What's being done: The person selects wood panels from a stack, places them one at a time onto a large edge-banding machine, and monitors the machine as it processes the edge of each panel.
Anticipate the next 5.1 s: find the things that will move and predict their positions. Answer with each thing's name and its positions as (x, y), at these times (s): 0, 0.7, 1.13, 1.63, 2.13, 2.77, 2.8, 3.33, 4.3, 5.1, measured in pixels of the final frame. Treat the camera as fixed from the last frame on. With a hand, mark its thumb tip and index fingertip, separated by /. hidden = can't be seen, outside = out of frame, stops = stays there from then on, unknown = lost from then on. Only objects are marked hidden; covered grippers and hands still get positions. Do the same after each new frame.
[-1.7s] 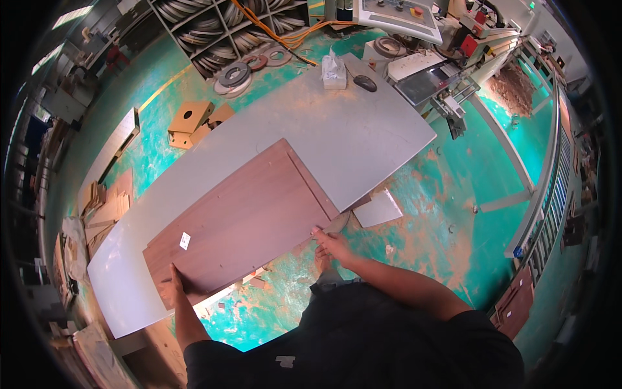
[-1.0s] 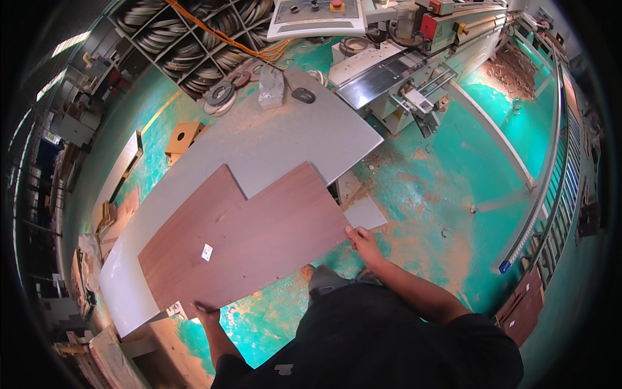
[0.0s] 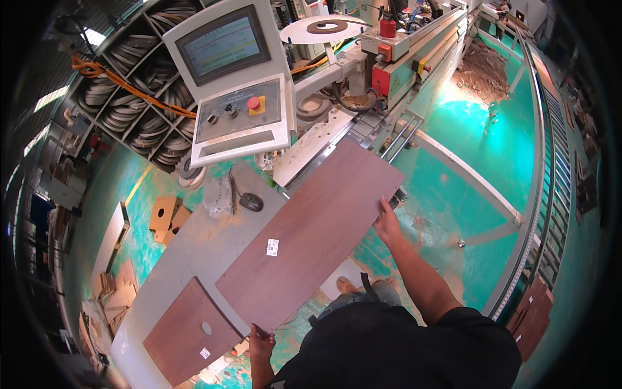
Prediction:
long brown wood panel: (311, 233) (331, 204) (352, 183) (365, 165) (214, 304) stops
brown wood panel with round hole: (190, 331) (190, 331) (190, 331) (190, 331) (179, 347) (190, 350) (193, 349) (209, 333) (317, 216) (340, 182)
left hand: (251, 323)/(262, 324) (261, 315)/(274, 314) (294, 282)/(310, 283) (306, 283)/(320, 290) (234, 336)/(248, 334) (266, 344)/(275, 340) (267, 344)/(275, 339) (278, 339)/(283, 328) (252, 320)/(266, 320) (252, 320)/(265, 326)
right hand: (385, 197)/(378, 195) (371, 191)/(367, 197) (399, 156)/(394, 166) (419, 139)/(415, 144) (401, 198)/(397, 204) (341, 274)/(342, 278) (336, 278)/(338, 282) (297, 299)/(297, 298) (379, 199)/(374, 198) (371, 205)/(368, 213)

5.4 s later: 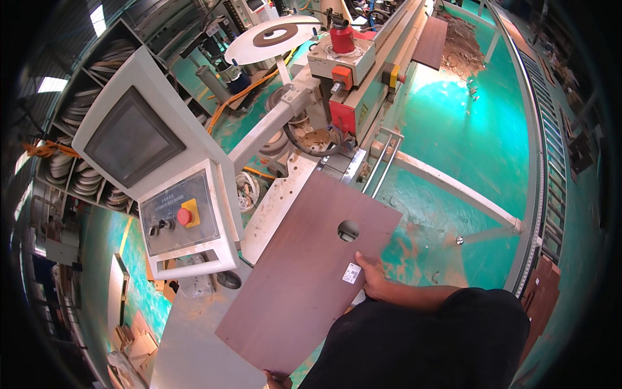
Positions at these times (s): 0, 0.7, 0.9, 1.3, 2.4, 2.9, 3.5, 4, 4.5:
brown wood panel with round hole: (311, 272) (329, 235) (339, 227) (362, 211) (448, 26) stops
left hand: (273, 375)/(276, 371) (281, 358)/(294, 361) (291, 347)/(304, 347) (295, 313)/(310, 310) (417, 325)/(413, 332) (476, 327)/(473, 331) (517, 322)/(514, 327) (520, 329)/(518, 332) (527, 332)/(521, 330)
right hand: (357, 253)/(358, 252) (378, 219)/(374, 222) (387, 198)/(384, 199) (403, 173)/(401, 177) (420, 377)/(418, 377) (468, 376)/(464, 374) (496, 370)/(493, 370) (499, 366)/(498, 365) (508, 367)/(499, 368)

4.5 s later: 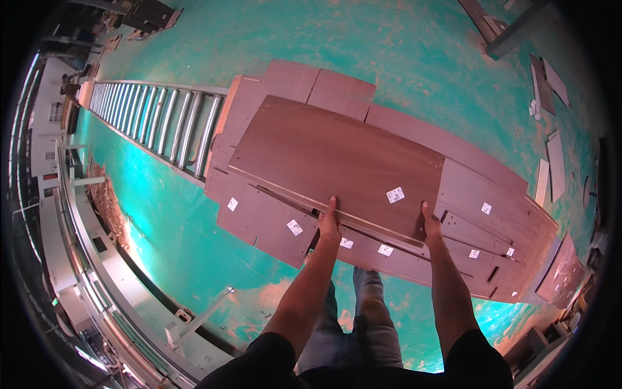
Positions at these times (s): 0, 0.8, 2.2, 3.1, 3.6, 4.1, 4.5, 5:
large grooved brown wood panel: (335, 165) (164, 317) outside outside outside outside outside outside
left hand: (335, 198)/(334, 201) (228, 375)/(231, 365) outside outside outside outside outside outside
right hand: (424, 206)/(421, 214) (338, 268)/(334, 251) outside outside outside outside outside (306, 372)/(307, 372)

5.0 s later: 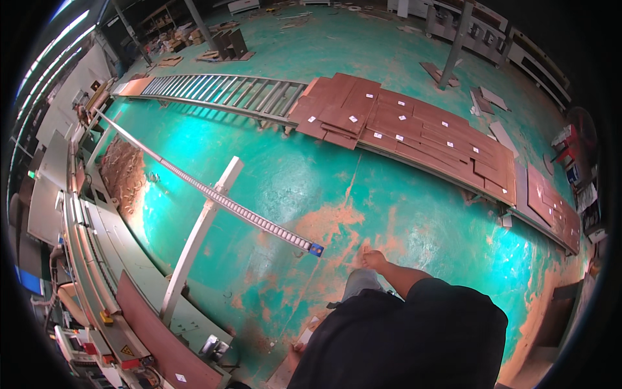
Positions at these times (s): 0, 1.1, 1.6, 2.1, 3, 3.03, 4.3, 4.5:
small wide brown wood panel: (343, 119) (343, 119) (339, 124) (339, 138) (357, 153) (359, 163) outside outside
left hand: (286, 342)/(300, 343) (336, 157)/(336, 168) (331, 140)/(332, 156) (333, 147)/(335, 159) (368, 195)/(363, 198) (370, 205)/(364, 206) outside outside
right hand: (362, 258)/(361, 262) (373, 137)/(377, 143) (342, 125)/(348, 119) (349, 144)/(356, 147) (365, 132)/(348, 141) (366, 140)/(348, 149) outside outside

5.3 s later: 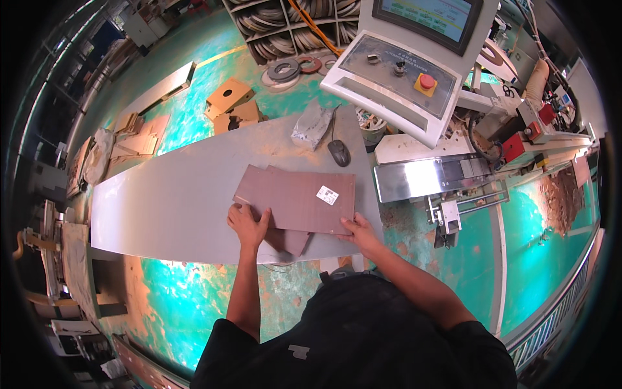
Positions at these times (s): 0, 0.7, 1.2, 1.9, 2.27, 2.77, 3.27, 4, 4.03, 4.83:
small wide brown wood panel: (296, 199) (443, 185) (461, 174) (497, 182) (523, 194) (470, 198) (463, 179) (505, 177) (507, 177) (518, 178)
narrow grooved brown wood panel: (290, 238) (290, 238) (290, 238) (290, 238) (290, 238) (290, 238) (290, 238) hidden hidden (282, 199)
left hand: (267, 210)/(248, 207) (385, 217)/(368, 195) (394, 224)/(388, 186) (414, 229)/(413, 232) (482, 237)/(471, 223) (425, 244)/(434, 213) (408, 216)/(412, 192) (468, 203)/(469, 182) (470, 202)/(472, 182) (311, 225)/(279, 216)
right hand: (344, 218)/(342, 219) (458, 201)/(448, 201) (442, 198)/(431, 203) (444, 242)/(442, 239) (467, 233)/(477, 214) (461, 209)/(446, 203) (437, 197)/(427, 202) (485, 184)/(475, 192) (487, 184)/(477, 190) (413, 210)/(412, 221)

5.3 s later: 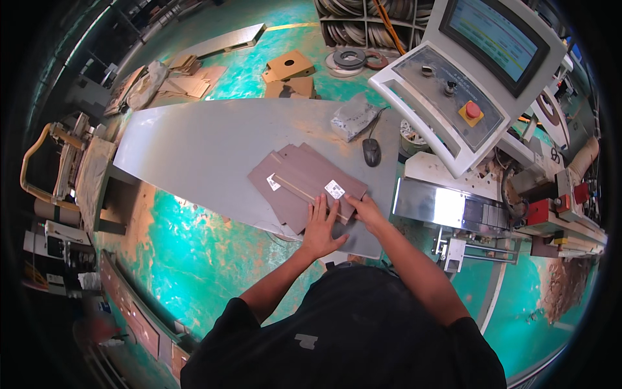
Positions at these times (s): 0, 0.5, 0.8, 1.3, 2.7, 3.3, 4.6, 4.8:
narrow grooved brown wood panel: (319, 183) (399, 224) (436, 213) (445, 207) (491, 222) (525, 238) hidden hidden
small grooved brown wood panel: (281, 194) (281, 194) (281, 194) (281, 194) (281, 194) (286, 190) (296, 210) (321, 217)
left hand: (346, 236)/(336, 199) (371, 246)/(382, 218) (411, 233)/(422, 211) (403, 224)/(417, 201) (463, 238)/(476, 217) (344, 204)/(322, 185) (271, 205)/(251, 193) (292, 223)/(273, 206)
right hand: (349, 196)/(351, 195) (438, 226)/(429, 224) (469, 243)/(462, 237) (432, 216)/(421, 224) (483, 232)/(475, 240) (489, 245)/(482, 251) (317, 232)/(318, 225) (360, 234)/(356, 227)

